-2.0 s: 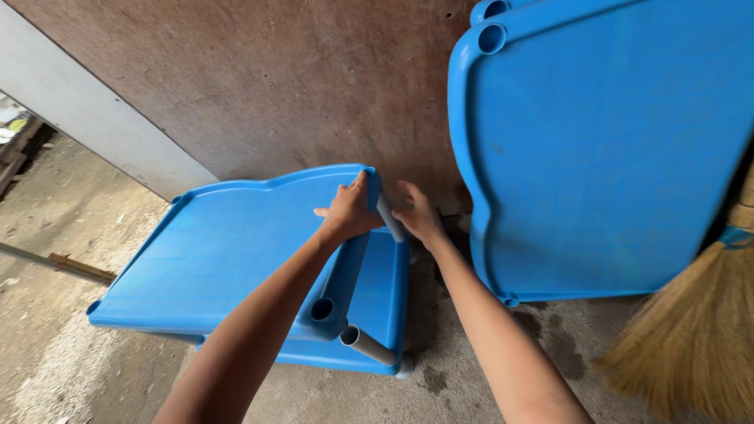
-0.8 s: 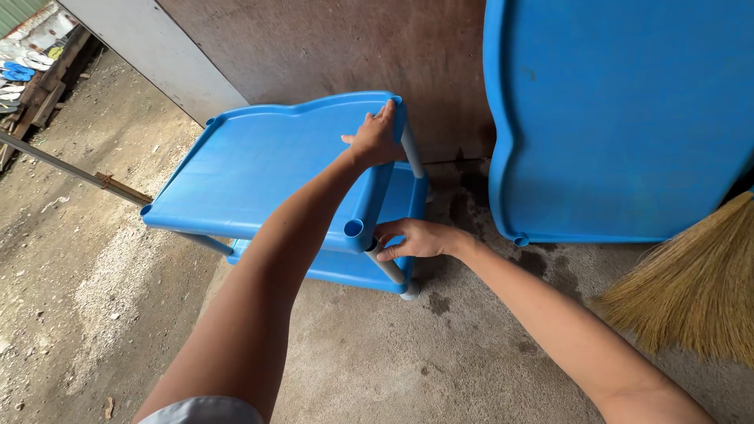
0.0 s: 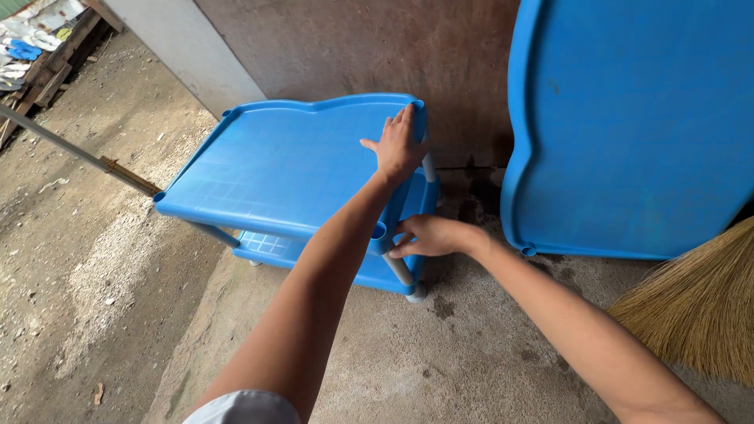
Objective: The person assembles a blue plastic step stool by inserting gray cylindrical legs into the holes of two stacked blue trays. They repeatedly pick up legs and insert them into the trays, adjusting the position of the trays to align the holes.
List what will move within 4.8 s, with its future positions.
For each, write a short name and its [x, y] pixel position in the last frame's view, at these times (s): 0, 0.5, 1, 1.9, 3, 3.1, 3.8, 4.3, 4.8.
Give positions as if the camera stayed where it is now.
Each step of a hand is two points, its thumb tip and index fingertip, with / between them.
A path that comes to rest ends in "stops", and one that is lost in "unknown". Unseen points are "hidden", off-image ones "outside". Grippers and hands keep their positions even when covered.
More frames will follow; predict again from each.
blue two-tier plastic tray rack: [295, 171] [274, 179] [306, 171] [295, 165] [330, 184] [329, 187] [340, 192] [333, 194] [325, 186]
left hand: [423, 143]/[410, 103] [152, 158]/[147, 146] [210, 201]/[211, 184] [200, 213]/[223, 202] [233, 161]/[234, 147] [226, 162]/[229, 148] [235, 171]/[237, 156] [232, 168]/[233, 155] [248, 209]/[246, 180]
right hand: [395, 256]/[387, 244] [319, 158]/[322, 153] [178, 216]/[163, 195] [190, 218]/[156, 202] [212, 135]/[229, 147] [216, 139]/[232, 151] [161, 108]/[191, 117] [150, 110]/[168, 97] [184, 135]/[196, 120]

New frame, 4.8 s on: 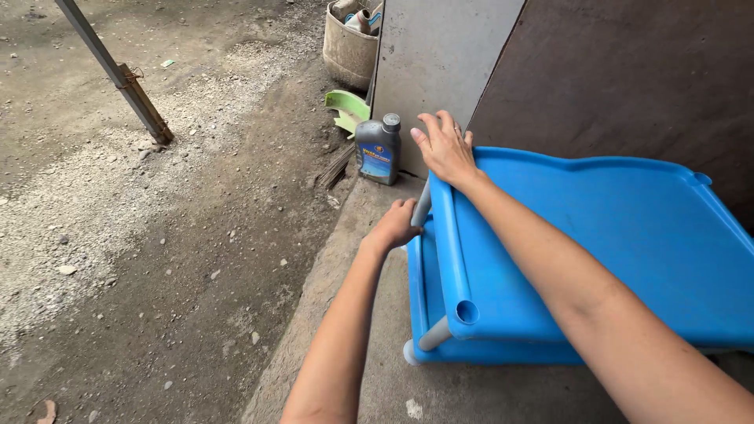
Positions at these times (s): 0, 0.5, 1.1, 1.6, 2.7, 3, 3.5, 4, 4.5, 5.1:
blue two-tier plastic tray rack: [577, 247] [597, 256] [571, 230] [561, 223] [645, 231] [597, 232] [645, 237] [595, 228] [586, 231] [602, 235]
left hand: [423, 238]/[421, 200] [422, 324]/[433, 308] [416, 245]/[410, 229] [415, 247]/[403, 236] outside outside outside/[723, 193] [699, 223]/[670, 196] [663, 162]/[636, 156] [734, 184]/[705, 167]
right hand: [415, 133]/[422, 117] [465, 237]/[458, 219] [369, 131]/[366, 87] [350, 169]/[353, 134] [668, 308]/[640, 310] [653, 307]/[639, 315] [645, 304]/[630, 310] [645, 213]/[640, 209] [657, 225]/[658, 220] [638, 217]/[635, 210]

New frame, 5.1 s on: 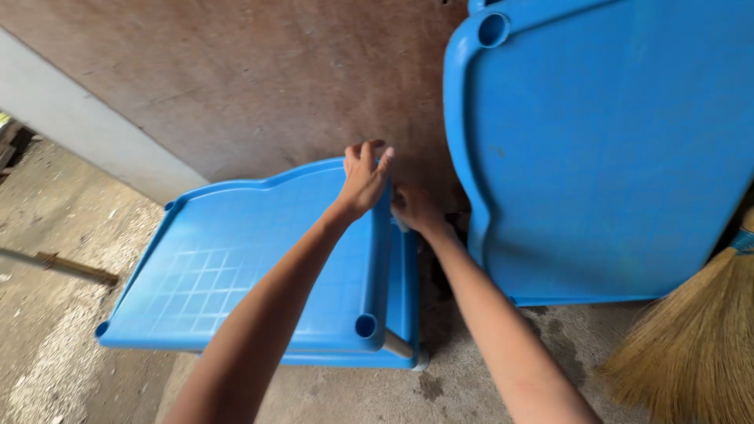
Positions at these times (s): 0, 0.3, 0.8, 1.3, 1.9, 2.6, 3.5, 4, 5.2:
blue two-tier plastic tray rack: [253, 265] [263, 263] [260, 259] [257, 266] [249, 278] [254, 261] [182, 391] [136, 350] [246, 268]
left hand: [394, 153]/[384, 141] [304, 326]/[319, 253] [272, 311]/[289, 260] [218, 327]/[239, 273] [300, 270]/[290, 269] [233, 279]/[204, 303] [120, 323]/[153, 300] [91, 251]/[70, 226] [173, 320]/[146, 338]
right hand: [392, 203]/[394, 196] [410, 184]/[400, 212] [372, 181]/[378, 182] [374, 190]/[378, 202] [408, 208]/[417, 202] [383, 228]/[380, 227] [327, 250]/[354, 234] [260, 290]/[266, 287] [266, 297]/[268, 280]

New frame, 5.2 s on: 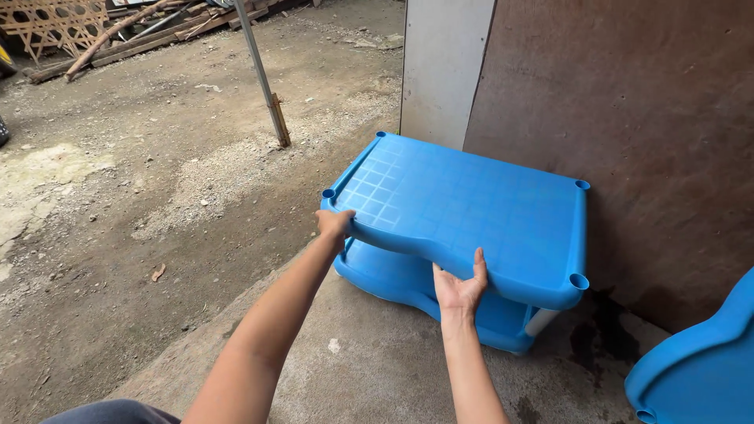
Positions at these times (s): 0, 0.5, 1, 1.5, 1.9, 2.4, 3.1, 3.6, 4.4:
blue two-tier plastic tray rack: [459, 218] [477, 209] [477, 197] [475, 215] [470, 219] [478, 217] [478, 228] [478, 232] [441, 196]
left hand: [355, 214]/[325, 213] [359, 180]/[347, 177] [356, 146]/[351, 154] [347, 179]/[335, 166] [340, 180]/[334, 166] [353, 187]/[349, 169] [362, 176]/[364, 163] [357, 172]/[361, 158] [578, 237]/[571, 236]
right hand: [478, 251]/[470, 238] [473, 237]/[468, 224] [474, 201]/[467, 189] [458, 238]/[460, 225] [448, 249]/[456, 235] [468, 247]/[468, 239] [500, 284]/[504, 280] [494, 269]/[496, 266] [628, 335]/[615, 334]

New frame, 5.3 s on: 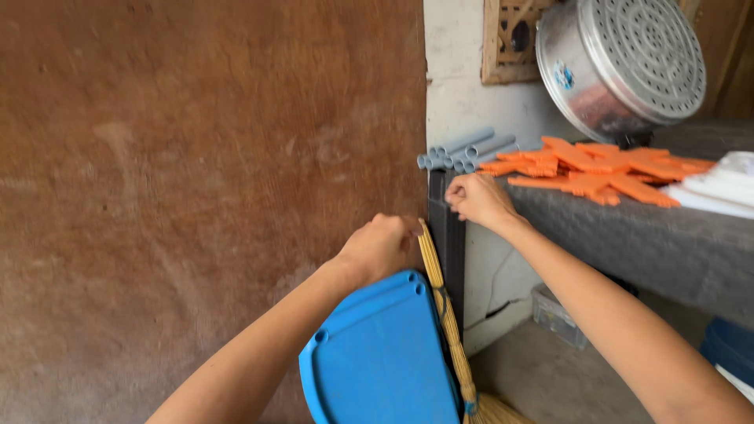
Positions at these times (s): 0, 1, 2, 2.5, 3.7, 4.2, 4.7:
gray plastic tube leg: [490, 145] [502, 113] [316, 312] outside [243, 407] [215, 415] [217, 419]
left hand: [403, 244]/[419, 231] [398, 250]/[405, 247] [329, 346]/[311, 332] outside outside outside outside
right hand: [450, 200]/[450, 199] [497, 116]/[494, 105] [369, 252]/[347, 266] [242, 382]/[253, 381] [255, 368]/[264, 377] [213, 397]/[230, 398] [215, 400]/[228, 396]

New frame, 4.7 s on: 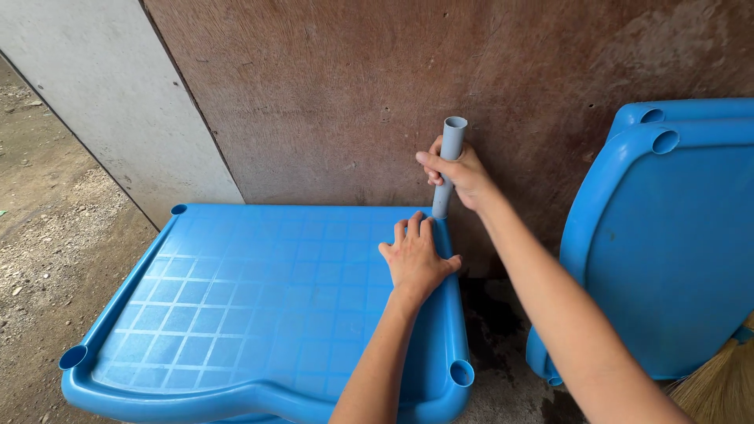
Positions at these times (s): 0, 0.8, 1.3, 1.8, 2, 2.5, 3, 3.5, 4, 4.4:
gray plastic tube leg: [447, 168] [441, 163] [439, 171] [455, 154] stops
gray plastic tube leg: outside outside outside outside outside outside outside hidden [672, 176] [464, 251]
left hand: [457, 265]/[428, 223] [451, 262]/[423, 218] [457, 265]/[423, 225] [500, 227]/[492, 181] [676, 185]/[687, 120] outside outside outside [551, 229]/[541, 178] [404, 293]/[376, 252]
right hand: [419, 153]/[432, 158] [417, 164]/[434, 174] [420, 160]/[421, 178] [504, 211]/[500, 189] [694, 143]/[681, 135] outside outside unknown

